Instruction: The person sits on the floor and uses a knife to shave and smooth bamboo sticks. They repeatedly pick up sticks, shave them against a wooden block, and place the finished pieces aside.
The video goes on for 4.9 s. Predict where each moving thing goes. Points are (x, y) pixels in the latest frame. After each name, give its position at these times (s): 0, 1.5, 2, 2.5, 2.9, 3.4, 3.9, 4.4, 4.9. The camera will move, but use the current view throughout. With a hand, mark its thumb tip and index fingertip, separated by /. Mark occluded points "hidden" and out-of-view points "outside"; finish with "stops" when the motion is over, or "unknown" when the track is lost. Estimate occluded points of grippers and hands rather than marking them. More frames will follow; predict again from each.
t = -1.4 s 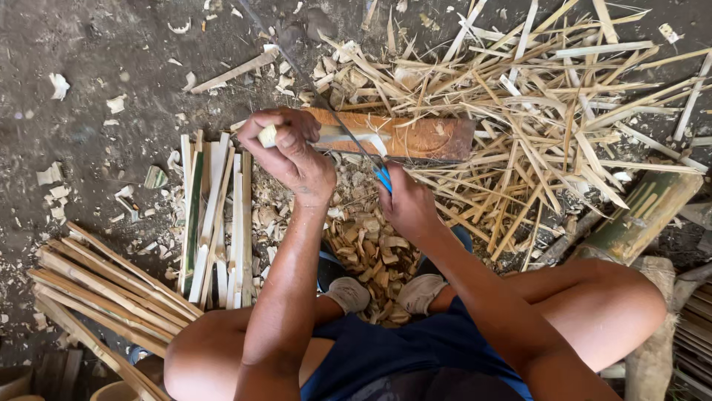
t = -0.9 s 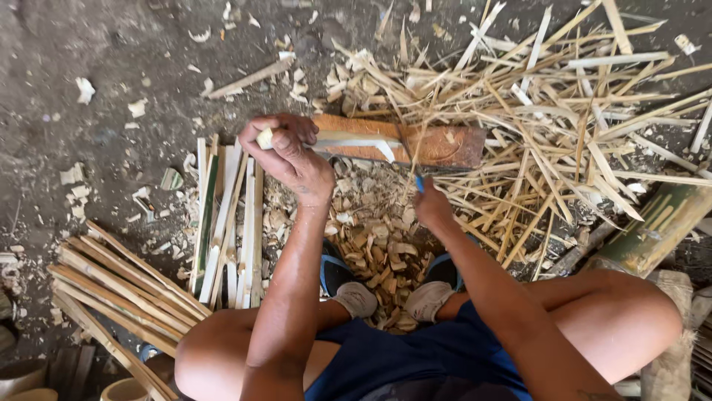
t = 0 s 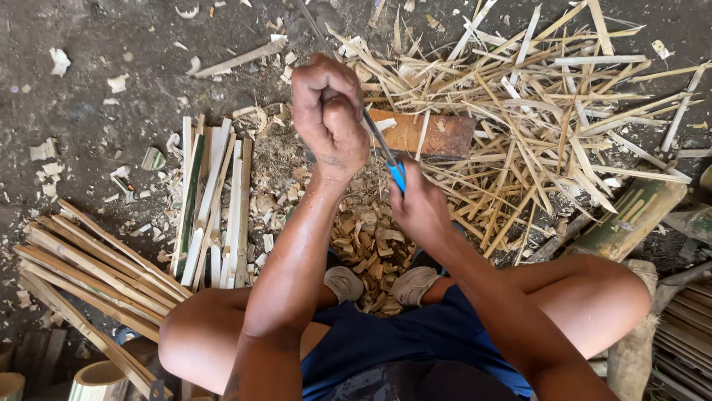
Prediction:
long knife with blue handle: (362, 111) (383, 142) (405, 156) (444, 118) (459, 115) (394, 114) (375, 169) (407, 152) (409, 143)
bamboo stick with green skin: (362, 115) (365, 129) (345, 124) (330, 96) (303, 55) (353, 73) (328, 144) stops
left hand: (329, 88)/(340, 86) (325, 96)/(340, 94) (330, 99)/(302, 82) (304, 90)/(279, 75) (350, 96)/(348, 84) (356, 72)/(353, 56) (271, 146)/(276, 131) (263, 146)/(276, 137) (264, 145)/(272, 133)
right hand: (398, 177)/(404, 158) (400, 180)/(409, 170) (423, 196)/(432, 186) (441, 171)/(448, 176) (466, 145)/(455, 155) (412, 182)/(417, 172) (385, 195)/(388, 176) (405, 188)/(411, 171) (406, 189)/(414, 177)

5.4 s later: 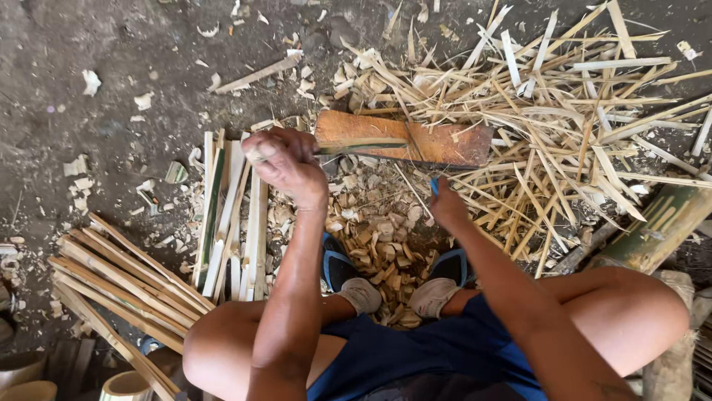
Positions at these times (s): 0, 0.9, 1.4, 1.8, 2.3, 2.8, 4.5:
long knife with blue handle: (418, 151) (314, 127) (405, 147) (389, 163) (366, 138) (407, 138) (343, 150)
bamboo stick with green skin: (332, 147) (335, 146) (325, 140) (328, 136) (338, 131) (335, 125) hidden
left hand: (262, 149)/(275, 137) (261, 173)/(295, 161) (265, 159)/(294, 151) (260, 153)/(286, 149) (306, 127)/(295, 111) (299, 115)/(290, 105) unknown
right hand: (425, 192)/(432, 177) (382, 196)/(385, 181) (404, 179)/(410, 167) (397, 186)/(405, 172) (389, 186)/(393, 173) (411, 176)/(419, 168) (373, 192)/(379, 187)

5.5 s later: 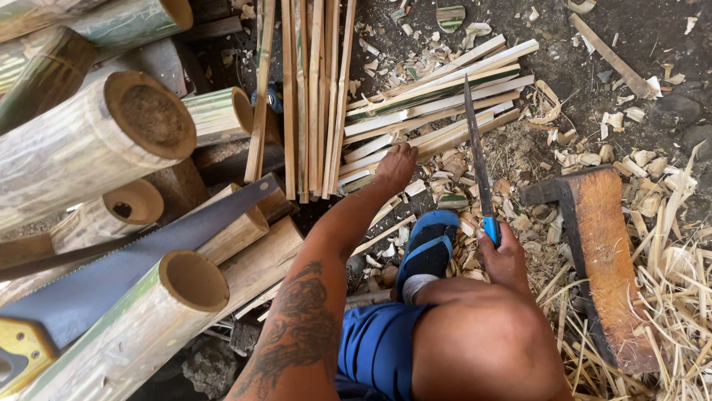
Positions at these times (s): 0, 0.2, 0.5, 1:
long knife with blue handle: (479, 167) (477, 167) (524, 163) (671, 250)
pale bamboo stick: hidden (430, 135) (458, 115) outside
left hand: (403, 166)/(411, 149) (403, 164)/(409, 143) (437, 133)/(445, 118) outside
right hand: (478, 232)/(482, 235) (477, 230)/(481, 232) (505, 238)/(509, 235) (603, 300)/(606, 298)

